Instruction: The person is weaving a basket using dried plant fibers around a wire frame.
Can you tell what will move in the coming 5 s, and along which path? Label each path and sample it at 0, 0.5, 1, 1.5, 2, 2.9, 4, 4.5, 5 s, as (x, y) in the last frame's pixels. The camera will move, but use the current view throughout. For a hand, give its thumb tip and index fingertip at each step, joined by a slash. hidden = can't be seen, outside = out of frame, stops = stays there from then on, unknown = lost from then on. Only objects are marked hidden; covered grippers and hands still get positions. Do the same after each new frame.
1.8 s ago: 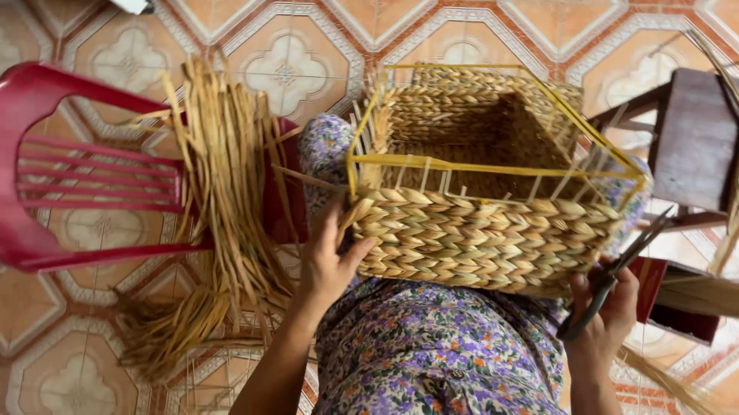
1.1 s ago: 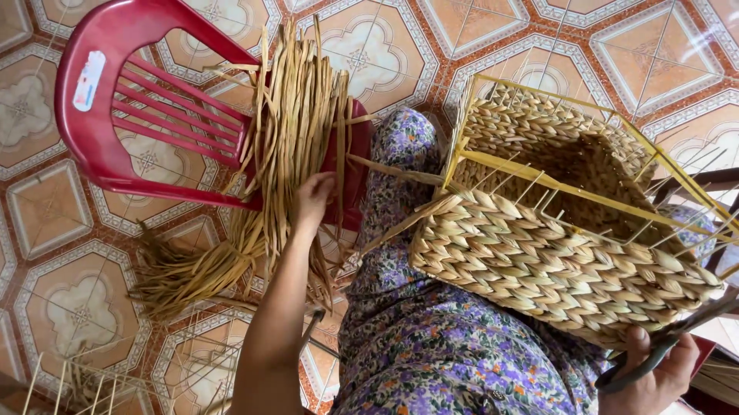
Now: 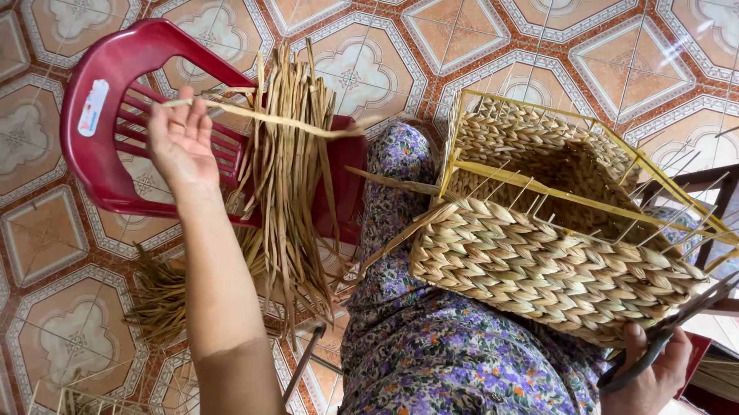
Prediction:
black-handled scissors: (664, 332) (685, 344) (706, 344) (492, 242) (652, 220) (653, 205) (620, 207) (631, 209) (612, 210)
woven basket with yellow wire frame: (560, 225) (544, 201) stops
dried fiber strand: (271, 119) (228, 100) (225, 82) (485, 241) (535, 237) (255, 118) (259, 116) (259, 116) hidden
dried fiber strand: hidden hidden hidden hidden hidden hidden hidden (334, 119) (234, 77)
left hand: (154, 106)/(171, 102) (99, 78)/(126, 68) (109, 58)/(143, 40) (467, 269)/(469, 248) (418, 278)/(428, 284) (244, 143)/(234, 138) (313, 135)/(317, 132) (331, 132)/(331, 132) (233, 77)/(240, 68)
right hand: (631, 328)/(653, 326) (656, 333)/(681, 326) (679, 346)/(692, 316) (441, 282)/(453, 235) (586, 223)/(627, 194) (603, 211)/(625, 190) (576, 224)/(596, 199) (577, 224)/(595, 203) (560, 226)/(577, 206)

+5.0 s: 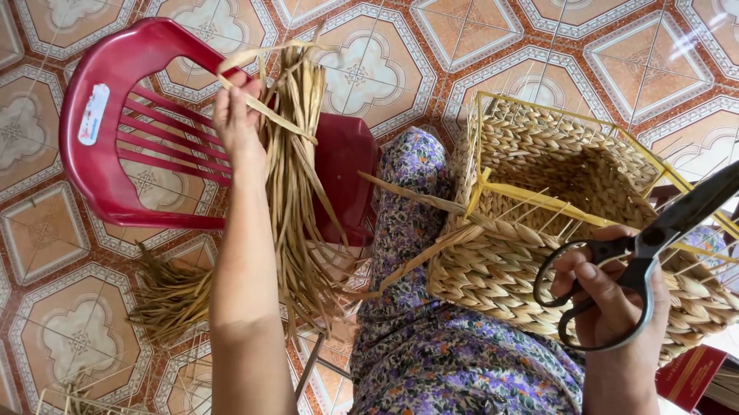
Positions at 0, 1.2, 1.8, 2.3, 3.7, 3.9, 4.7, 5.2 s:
black-handled scissors: (641, 251) (542, 259) (638, 227) (664, 237) outside outside outside outside
dried fiber strand: (237, 86) (304, 160) (319, 171) stops
dried fiber strand: hidden hidden (270, 93) (185, 21) (591, 232) (636, 276) (630, 284) (544, 239)
left hand: (236, 88)/(243, 78) (257, 206)/(265, 209) (269, 108)/(272, 102) (175, 16)/(179, 17) (580, 267)/(575, 276) (615, 302)/(605, 311) (615, 318)/(597, 328) (536, 243)/(547, 225)
right hand: (582, 265)/(601, 243) (568, 265)/(585, 244) (576, 275)/(591, 244) (567, 273)/(581, 242) (627, 357)/(633, 287) (632, 355)/(631, 288) (634, 351)/(610, 299) outside

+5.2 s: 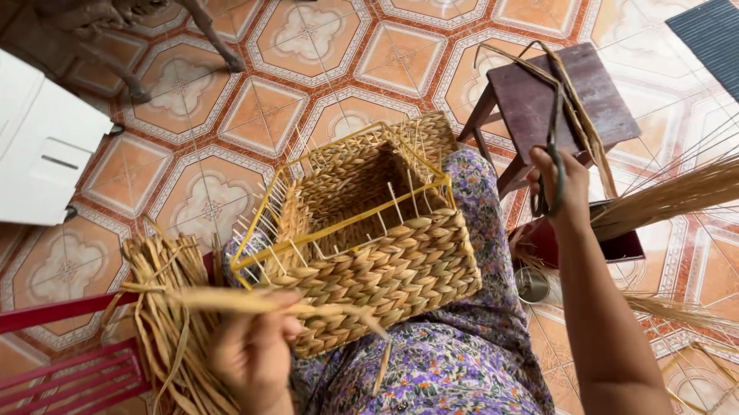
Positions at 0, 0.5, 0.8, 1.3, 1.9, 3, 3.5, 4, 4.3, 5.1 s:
black-handled scissors: (552, 150) (529, 149) (523, 146) stops
dried fiber strand: (271, 303) (302, 220) (340, 209) (460, 214) (470, 219) (487, 252) (479, 267) (419, 309) (382, 335) (350, 273)
left hand: (268, 311)/(263, 293) (294, 309)/(285, 277) (326, 295)/(332, 286) (404, 284)/(400, 294) (422, 317)/(404, 331) (411, 361)/(389, 375) (402, 365)/(383, 378) (374, 368)/(375, 336) (375, 350)/(374, 336) (304, 277)/(303, 253)
right hand: (535, 151)/(533, 153) (523, 164)/(540, 149) (540, 122)/(537, 120) (414, 259)/(403, 264) (456, 229)/(445, 235) (519, 218)/(495, 232) (551, 193)/(529, 210) unknown

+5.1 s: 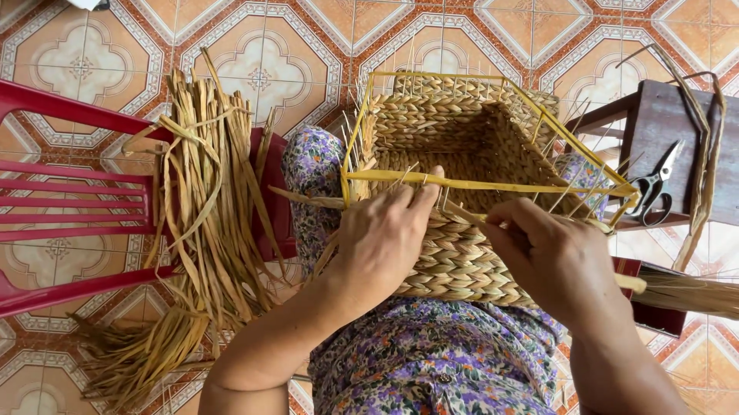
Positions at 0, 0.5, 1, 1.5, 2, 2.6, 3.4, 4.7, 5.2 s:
woven basket with yellow wire frame: (471, 194) (476, 192) (473, 192) (485, 190) (484, 185) stops
dried fiber strand: (473, 221) (466, 216) (452, 213) (483, 230) (444, 250) (512, 284) (478, 220) (494, 206) (494, 123)
left hand: (416, 203)/(428, 180) (431, 206)/(423, 207) (408, 209)/(399, 217) (441, 218)/(449, 203) (451, 210)/(454, 197) (450, 219)/(453, 209) (448, 221)/(452, 211) (450, 213)/(447, 208) (428, 237)/(441, 219)
right hand: (491, 227)/(499, 220) (480, 223)/(487, 215) (457, 224)/(467, 216) (499, 252)/(510, 243) (456, 293)/(458, 280) (567, 266)/(563, 245) (486, 229)/(492, 206) (502, 165)/(491, 175) (469, 133)/(458, 134)

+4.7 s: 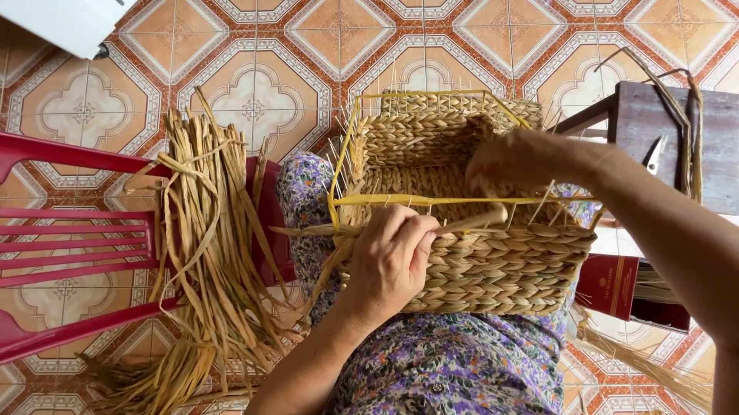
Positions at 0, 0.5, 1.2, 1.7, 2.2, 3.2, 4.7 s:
dried fiber strand: (479, 219) (471, 140) (465, 149) (462, 154) (459, 174) (405, 325) (436, 339)
left hand: (435, 231)/(431, 226) (417, 254)/(428, 236) (425, 247)/(440, 228) (426, 248)/(436, 232) (453, 255)/(435, 232) outside (427, 266)/(419, 255)
right hand: (485, 178)/(476, 187) (448, 151)/(438, 152) (441, 148)/(436, 152) (434, 165)/(433, 175) (437, 207)/(436, 211) (442, 224)/(451, 217) (432, 285)/(433, 271)

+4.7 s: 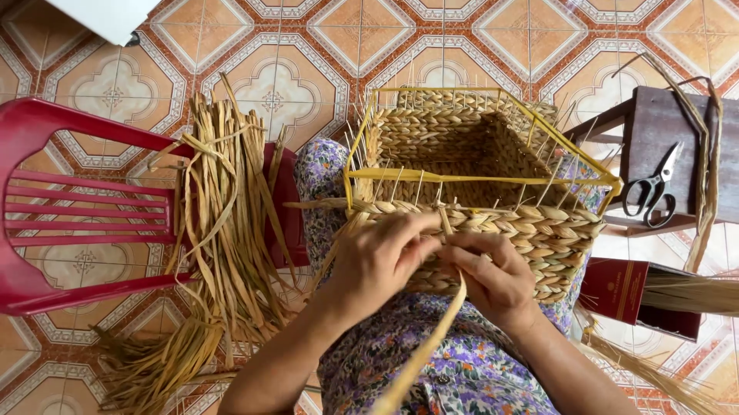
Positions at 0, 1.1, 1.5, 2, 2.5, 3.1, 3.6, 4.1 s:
dried fiber strand: (445, 317) (480, 209) (495, 260) (471, 238) (485, 122) (473, 135) (470, 146) (460, 149)
left hand: (440, 245)/(433, 234) (447, 201)/(433, 199) (446, 202)/(434, 202) (447, 202)/(433, 201) (445, 226)/(448, 210) (443, 230)/(452, 214) (459, 225)/(450, 214) (437, 219)/(438, 201)
right hand: (443, 266)/(445, 252) (556, 185)/(539, 171) (488, 238)/(493, 218) (484, 190)/(475, 180) (493, 93)/(486, 99) (452, 154)/(447, 159) (441, 179)/(451, 187) (535, 103)/(532, 68)

